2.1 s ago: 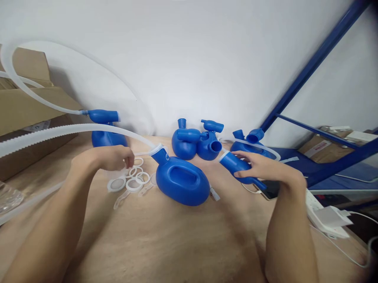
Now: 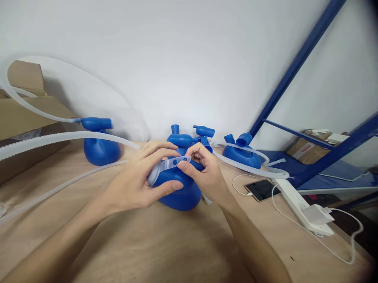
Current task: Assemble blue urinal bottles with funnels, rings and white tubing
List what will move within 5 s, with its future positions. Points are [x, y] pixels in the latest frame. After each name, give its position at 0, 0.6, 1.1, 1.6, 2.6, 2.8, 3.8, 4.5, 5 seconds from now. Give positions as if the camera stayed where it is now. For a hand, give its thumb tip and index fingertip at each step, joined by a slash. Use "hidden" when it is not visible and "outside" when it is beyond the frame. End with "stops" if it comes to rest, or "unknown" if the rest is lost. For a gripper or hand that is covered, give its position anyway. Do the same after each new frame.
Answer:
blue funnel with handle: [177, 169] [176, 170] [178, 177] [177, 175] [178, 174] [179, 175] [178, 175] [176, 174] [172, 173]
translucent lid with strap: [155, 173] [165, 166] hidden hidden hidden hidden hidden hidden [156, 169]
left hand: [179, 177]/[181, 158] [167, 163]/[175, 163] [179, 170]/[184, 170] [177, 162]/[183, 170] [178, 165]/[182, 173] [177, 168]/[180, 176] [173, 169]/[174, 176] [173, 168]/[183, 165] [169, 171]/[174, 158]
right hand: [175, 161]/[185, 160] [178, 167]/[174, 161] [182, 172]/[181, 170] [180, 170]/[180, 172] [182, 167]/[188, 165] [182, 171]/[186, 167] [180, 172]/[183, 175] [181, 170]/[184, 173] [191, 159]/[186, 152]

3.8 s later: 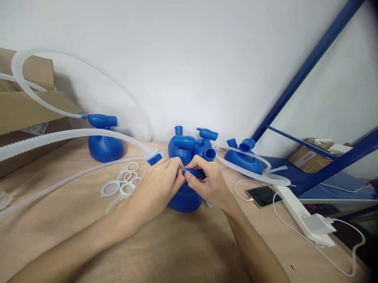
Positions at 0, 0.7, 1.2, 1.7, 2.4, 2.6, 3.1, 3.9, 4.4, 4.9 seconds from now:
blue funnel with handle: [184, 176] [183, 175] [180, 174] [163, 147] [185, 153] [183, 156] [190, 179] [161, 142] [165, 155] [164, 158]
translucent lid with strap: hidden hidden [165, 169] [160, 162] [152, 151] [151, 159] [158, 196] [128, 140] [128, 154] [122, 159]
white corrugated tube: [62, 135] [62, 135] [62, 135] [64, 135] [81, 127] [80, 125] [90, 127] [62, 129] [75, 132] [70, 138]
left hand: [179, 170]/[180, 177] [180, 169]/[189, 166] [179, 172]/[182, 159] [154, 127]/[155, 131] [174, 146]/[165, 137] [174, 155]/[160, 137] [182, 193]/[177, 188] [169, 152]/[147, 114] [173, 163]/[152, 124] [173, 169]/[155, 120]
right hand: [186, 173]/[190, 176] [188, 171]/[191, 175] [200, 161]/[194, 154] [197, 186]/[192, 166] [232, 136]/[226, 151] [230, 139]/[223, 153] [234, 147]/[226, 161] [206, 150]/[206, 132] [210, 167]/[198, 161] [200, 167]/[190, 160]

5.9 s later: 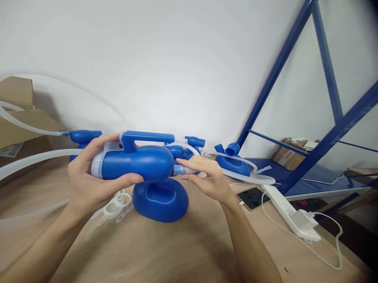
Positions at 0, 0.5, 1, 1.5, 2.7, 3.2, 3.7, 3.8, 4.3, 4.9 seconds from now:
blue funnel with handle: [139, 164] [136, 162] [138, 165] [146, 165] [164, 147] [132, 132] [107, 136] stops
translucent lid with strap: [97, 164] [94, 164] [96, 166] [110, 164] hidden [116, 134] [91, 138] stops
blue urinal bottle: [160, 199] [160, 199] [160, 199] [160, 199] [163, 189] [133, 158] [106, 157] [106, 157] [110, 158] [110, 158]
white corrugated tube: [38, 157] [36, 157] [29, 160] [15, 164] [50, 75] [59, 78] [56, 76] [62, 79] stops
blue urinal bottle with funnel: [173, 161] [173, 161] [173, 161] [173, 161] [173, 161] [173, 161] [173, 161] [173, 161] [170, 160] [170, 183]
large white ring: hidden hidden hidden hidden hidden hidden hidden hidden [120, 195] [139, 174]
left hand: [146, 170]/[124, 135] [144, 169]/[121, 133] [142, 178]/[118, 134] [137, 163]/[117, 130] [153, 171]/[175, 167] [119, 160]/[123, 146] [118, 163]/[102, 151] [116, 162]/[99, 151] [118, 199]/[126, 185] [137, 181]/[144, 168]
right hand: [180, 174]/[174, 159] [177, 175]/[171, 159] [174, 180]/[169, 164] [180, 166]/[179, 156] [167, 166]/[170, 167] [130, 141]/[136, 147] [110, 160]/[115, 155] [124, 159]/[126, 152] [173, 159]/[174, 145] [174, 178]/[172, 160]

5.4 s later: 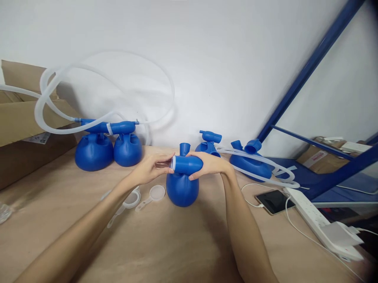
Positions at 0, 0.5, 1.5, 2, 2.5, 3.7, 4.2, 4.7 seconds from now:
blue urinal bottle with funnel: [182, 183] [189, 185] [191, 184] [181, 194] [186, 190] [186, 185] stops
large white ring: [174, 164] [187, 171] [196, 178] [201, 198] [213, 189] hidden [215, 176] [214, 175]
small white ring: hidden hidden [139, 172] [158, 157] [159, 161] [162, 162] [158, 165] [158, 164]
left hand: [176, 171]/[179, 157] [159, 197]/[167, 178] [137, 178]/[139, 172] [164, 159]/[155, 161] [167, 160]/[167, 162] [171, 165]/[168, 162] [136, 179]/[137, 173] [121, 180]/[125, 173]
right hand: [189, 180]/[184, 162] [204, 186]/[193, 161] [190, 182]/[192, 173] [195, 212]/[194, 192] [222, 164]/[200, 167] unknown

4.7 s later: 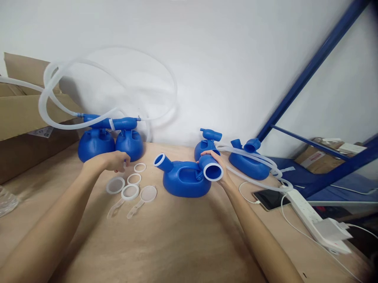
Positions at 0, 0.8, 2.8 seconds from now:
small white ring: [159, 160] [164, 152] [158, 154]
white corrugated tube: [254, 182] [254, 182] [298, 142]
left hand: [123, 174]/[127, 168] [142, 194]/[144, 176] [161, 173]/[166, 163]
right hand: [213, 151]/[202, 155] [214, 149]/[206, 148] [320, 142]/[334, 138]

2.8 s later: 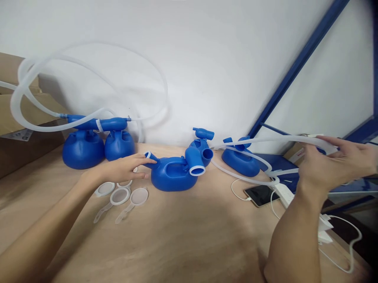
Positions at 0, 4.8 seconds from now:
white corrugated tube: [283, 139] [161, 195]
left hand: [151, 175]/[157, 164] [139, 135]/[138, 138]
right hand: [304, 139]/[316, 134] [221, 146]/[228, 144]

